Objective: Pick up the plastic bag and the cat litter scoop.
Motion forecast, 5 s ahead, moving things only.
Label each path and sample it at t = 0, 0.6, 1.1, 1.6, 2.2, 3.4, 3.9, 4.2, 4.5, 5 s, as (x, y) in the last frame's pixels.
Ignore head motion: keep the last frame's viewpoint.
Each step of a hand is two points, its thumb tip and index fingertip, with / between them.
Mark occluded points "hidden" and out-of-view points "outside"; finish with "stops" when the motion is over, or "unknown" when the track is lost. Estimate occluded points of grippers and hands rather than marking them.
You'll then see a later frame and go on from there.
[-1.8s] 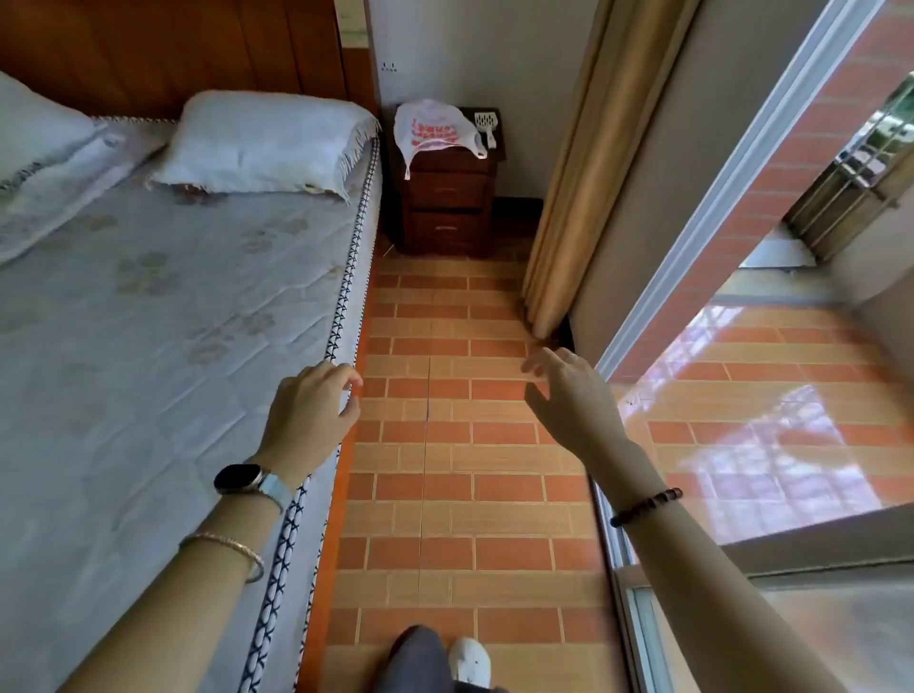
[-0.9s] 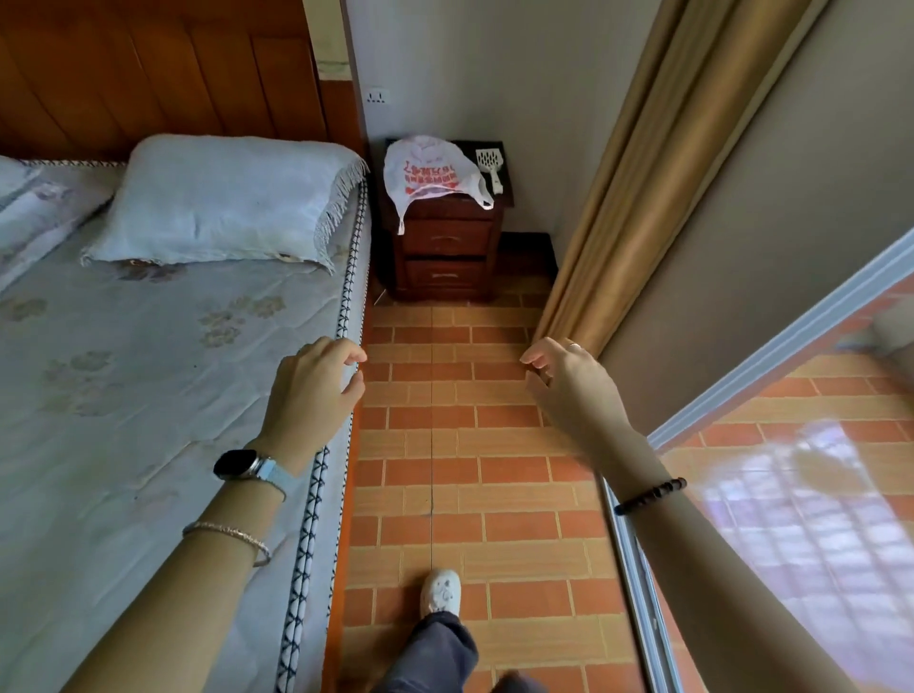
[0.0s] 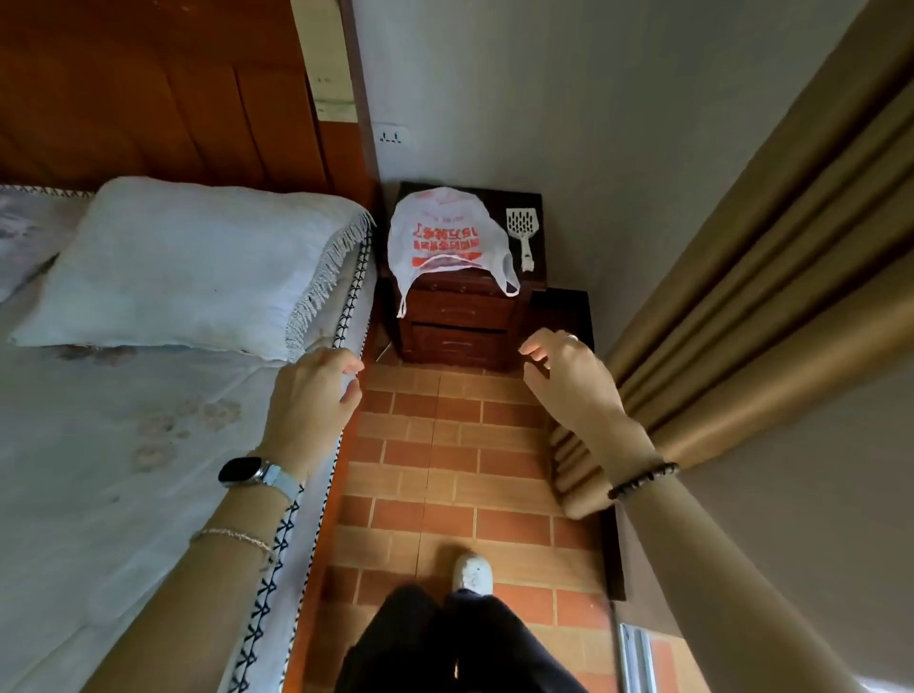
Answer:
white plastic bag with red print: (444, 237) (444, 237) (444, 237) (444, 237) (444, 237) (448, 224) (441, 203) (406, 222) (366, 291) (338, 436)
white slotted cat litter scoop: (523, 233) (523, 233) (523, 233) (523, 233) (520, 230) (533, 185) (497, 85) (431, 72) (358, 125) (165, 268)
left hand: (353, 382)/(355, 369) (396, 256)/(400, 247) (441, 220)/(445, 212) (465, 240)/(467, 231) (468, 248)/(470, 239) (490, 209)/(489, 215) (439, 118)/(441, 122) (388, 121)/(391, 131) (341, 203)/(333, 204) (196, 410)/(193, 408)
right hand: (531, 364)/(524, 348) (519, 245)/(517, 237) (519, 200)/(525, 196) (518, 231)/(531, 225) (517, 247)/(527, 245) (533, 203)/(538, 201) (503, 110)/(508, 112) (454, 95)/(458, 87) (391, 141)/(389, 133) (229, 276)/(219, 265)

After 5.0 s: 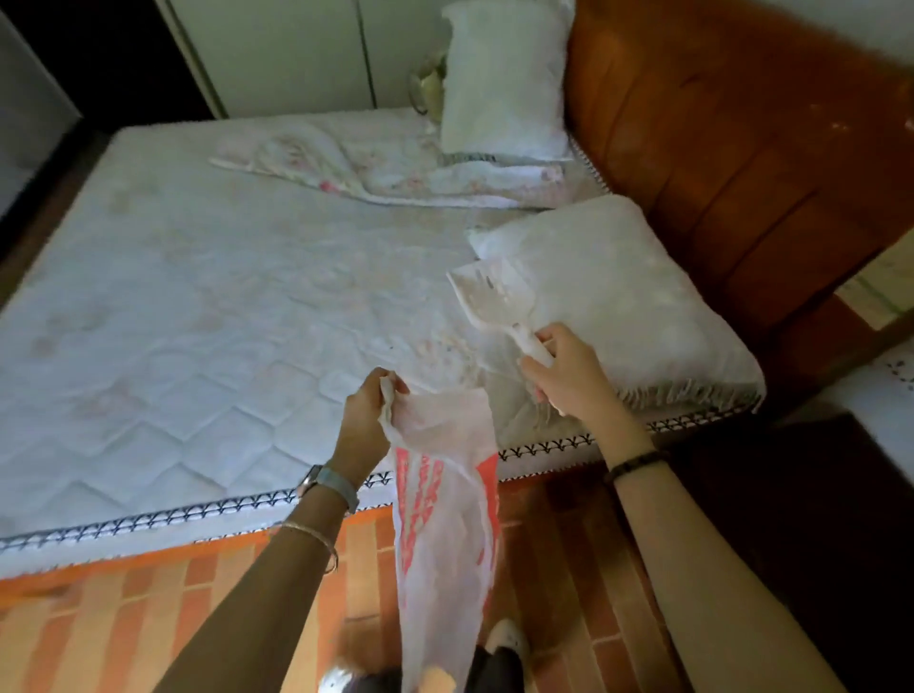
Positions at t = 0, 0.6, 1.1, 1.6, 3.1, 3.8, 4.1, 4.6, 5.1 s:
white plastic bag with red print: (444, 514) (130, 565) outside outside outside outside outside outside outside
white slotted cat litter scoop: (506, 310) (51, 384) outside outside outside outside outside outside outside
left hand: (400, 399)/(403, 394) outside outside outside outside outside outside outside outside
right hand: (524, 358)/(530, 345) (111, 423)/(121, 407) outside outside outside outside outside outside outside

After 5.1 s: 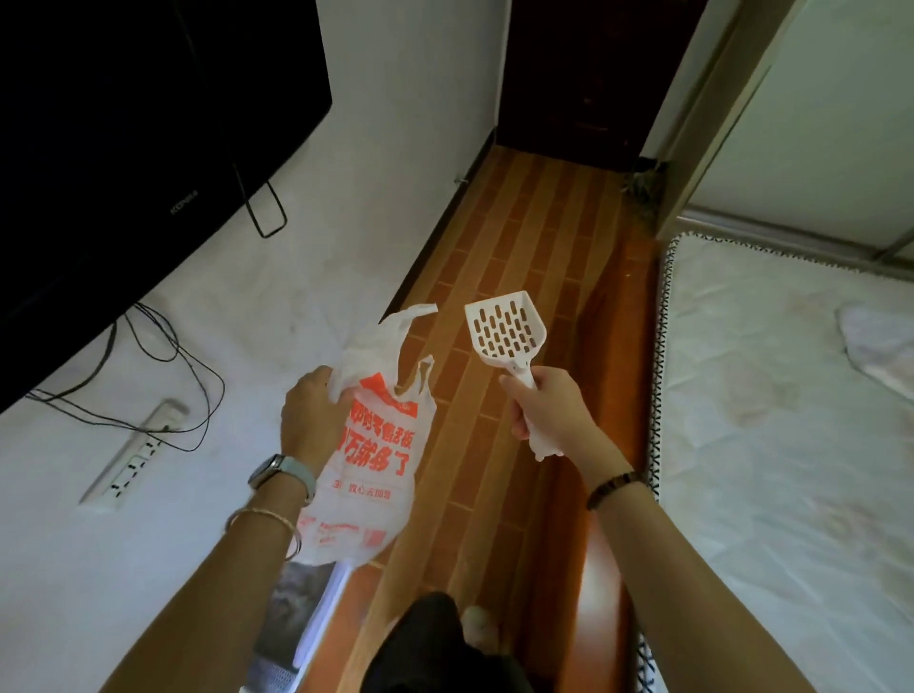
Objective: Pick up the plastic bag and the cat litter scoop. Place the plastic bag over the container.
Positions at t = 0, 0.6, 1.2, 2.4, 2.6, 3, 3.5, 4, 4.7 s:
white plastic bag with red print: (368, 457) (356, 346) (327, 415) (370, 663) outside outside outside outside outside
white slotted cat litter scoop: (510, 344) (417, 228) (306, 245) (194, 582) (198, 652) outside outside (352, 676) (382, 618)
left hand: (354, 384)/(345, 392) (332, 308)/(324, 318) (288, 417)/(279, 424) outside outside outside outside outside (409, 664)/(413, 684)
right hand: (505, 377)/(504, 391) (426, 258)/(429, 268) (330, 293)/(344, 298) (248, 569)/(256, 559) (251, 621)/(258, 609) (295, 684)/(301, 673) outside/(331, 688) (357, 674)/(345, 676) outside

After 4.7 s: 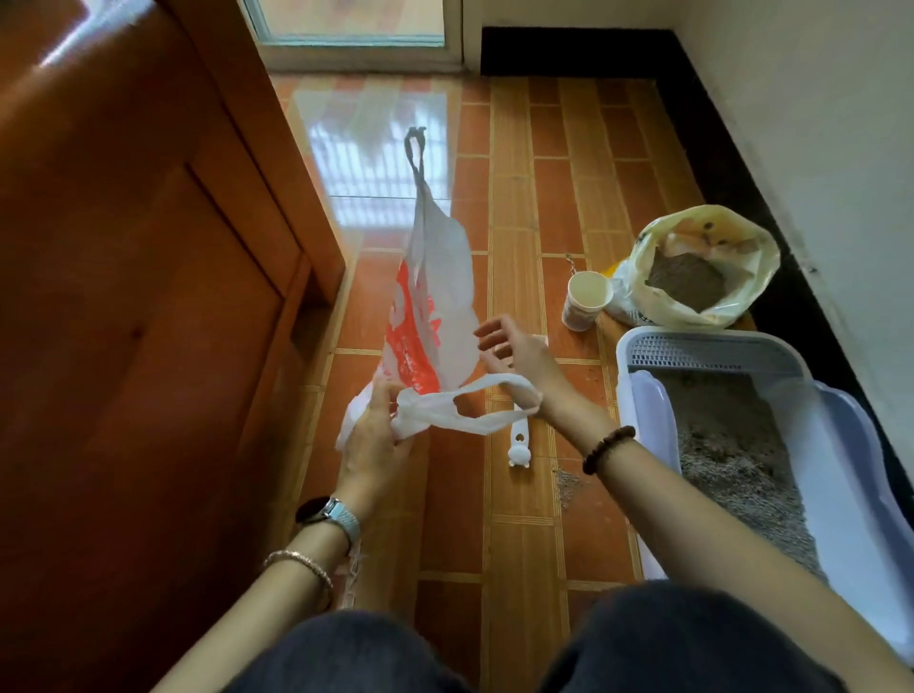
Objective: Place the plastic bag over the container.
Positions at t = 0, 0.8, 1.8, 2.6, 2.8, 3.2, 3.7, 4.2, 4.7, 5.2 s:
white plastic bag with red print: (426, 332) (455, 408) (473, 434) (444, 444) (454, 456) (475, 470) (479, 438) (492, 434) (486, 436) (467, 432)
left hand: (423, 421)/(404, 390) (456, 456)/(420, 365) (447, 323)/(461, 338) (409, 344)/(406, 347) (451, 356)/(445, 343) (434, 338)/(437, 367) (399, 352)/(399, 340) (421, 344)/(431, 356) (432, 353)/(412, 367) (403, 325)/(405, 367)
right hand: (482, 355)/(478, 335) (452, 379)/(449, 369) (492, 348)/(479, 302) (493, 359)/(491, 371) (487, 332)/(508, 371) (468, 351)/(488, 330) (502, 350)/(484, 342) (500, 341)/(506, 373) (521, 343)/(533, 339) (473, 380)/(495, 359)

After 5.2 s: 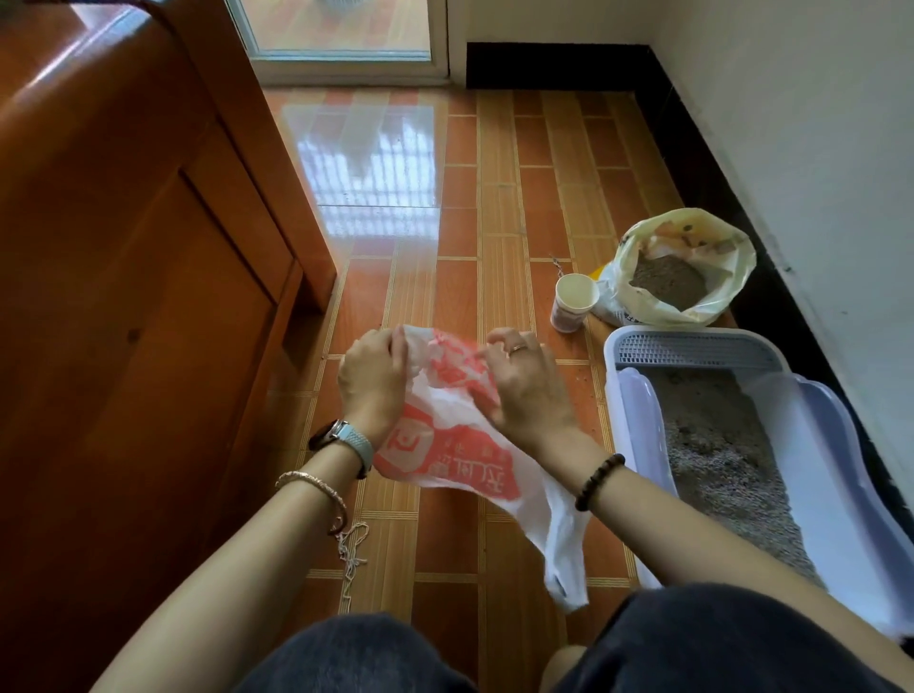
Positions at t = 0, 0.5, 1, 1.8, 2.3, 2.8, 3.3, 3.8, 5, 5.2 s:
white plastic bag with red print: (460, 429) (488, 426) (447, 417) (458, 463) (453, 462) (483, 472) (469, 443) (463, 446) (471, 447) (477, 454)
left hand: (395, 325)/(398, 366) (491, 392)/(475, 349) (364, 369)/(379, 355) (427, 361)/(434, 393) (426, 365)/(431, 377) (459, 386)/(458, 377) (411, 354)/(411, 372) (383, 373)/(388, 401) (397, 442)/(410, 434) (388, 437)/(401, 440)
right hand: (465, 377)/(486, 357) (480, 354)/(478, 366) (517, 370)/(509, 365) (513, 354)/(525, 339) (499, 357)/(486, 374) (512, 348)/(504, 356) (473, 381)/(488, 356) (512, 387)/(516, 379) (546, 442)/(525, 438) (563, 458)/(539, 450)

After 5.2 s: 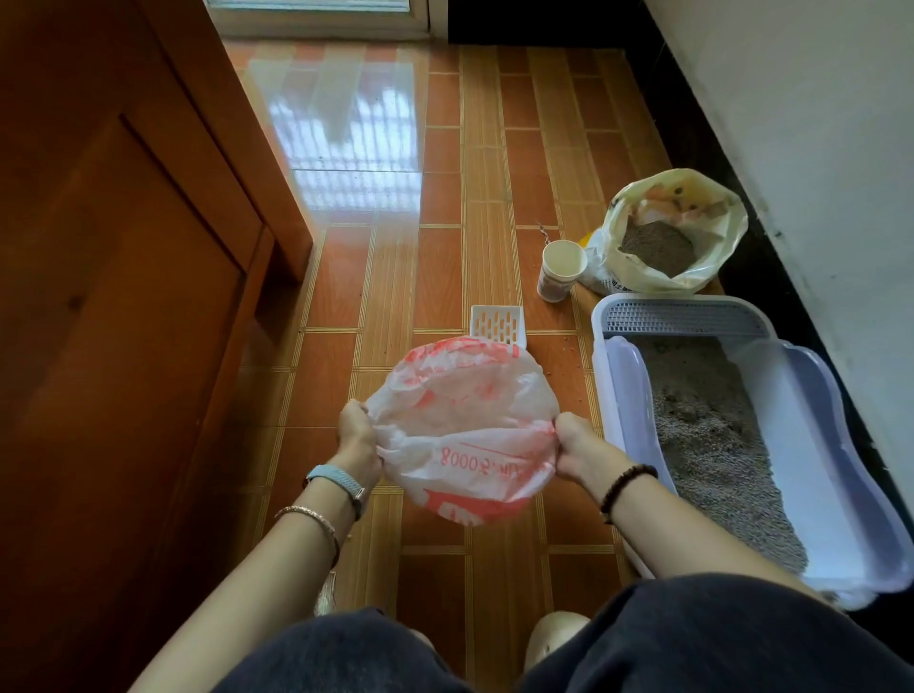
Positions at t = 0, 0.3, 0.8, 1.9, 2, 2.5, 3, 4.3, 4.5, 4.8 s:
white plastic bag with red print: (463, 426) (462, 416) (448, 403) (466, 420) (464, 426) (470, 435) (472, 439) (475, 455) (427, 474) (414, 476)
white slotted cat litter scoop: (498, 329) (498, 329) (498, 329) (498, 329) (498, 329) (498, 329) (498, 329) (498, 329) (498, 329) (468, 319)
left hand: (370, 411)/(383, 414) (432, 420)/(406, 448) (383, 438)/(372, 410) (431, 427)/(410, 390) (416, 452)/(395, 408) (400, 454)/(393, 426) (394, 451)/(392, 399) (377, 405)/(414, 368) (320, 425)/(364, 384) (312, 431)/(347, 393)
right hand: (550, 428)/(526, 421) (536, 427)/(514, 420) (501, 366)/(534, 361) (520, 425)/(515, 382) (526, 435)/(525, 388) (550, 440)/(539, 383) (569, 424)/(545, 394) (542, 400)/(547, 407) (500, 379)/(513, 387) (481, 389)/(505, 390)

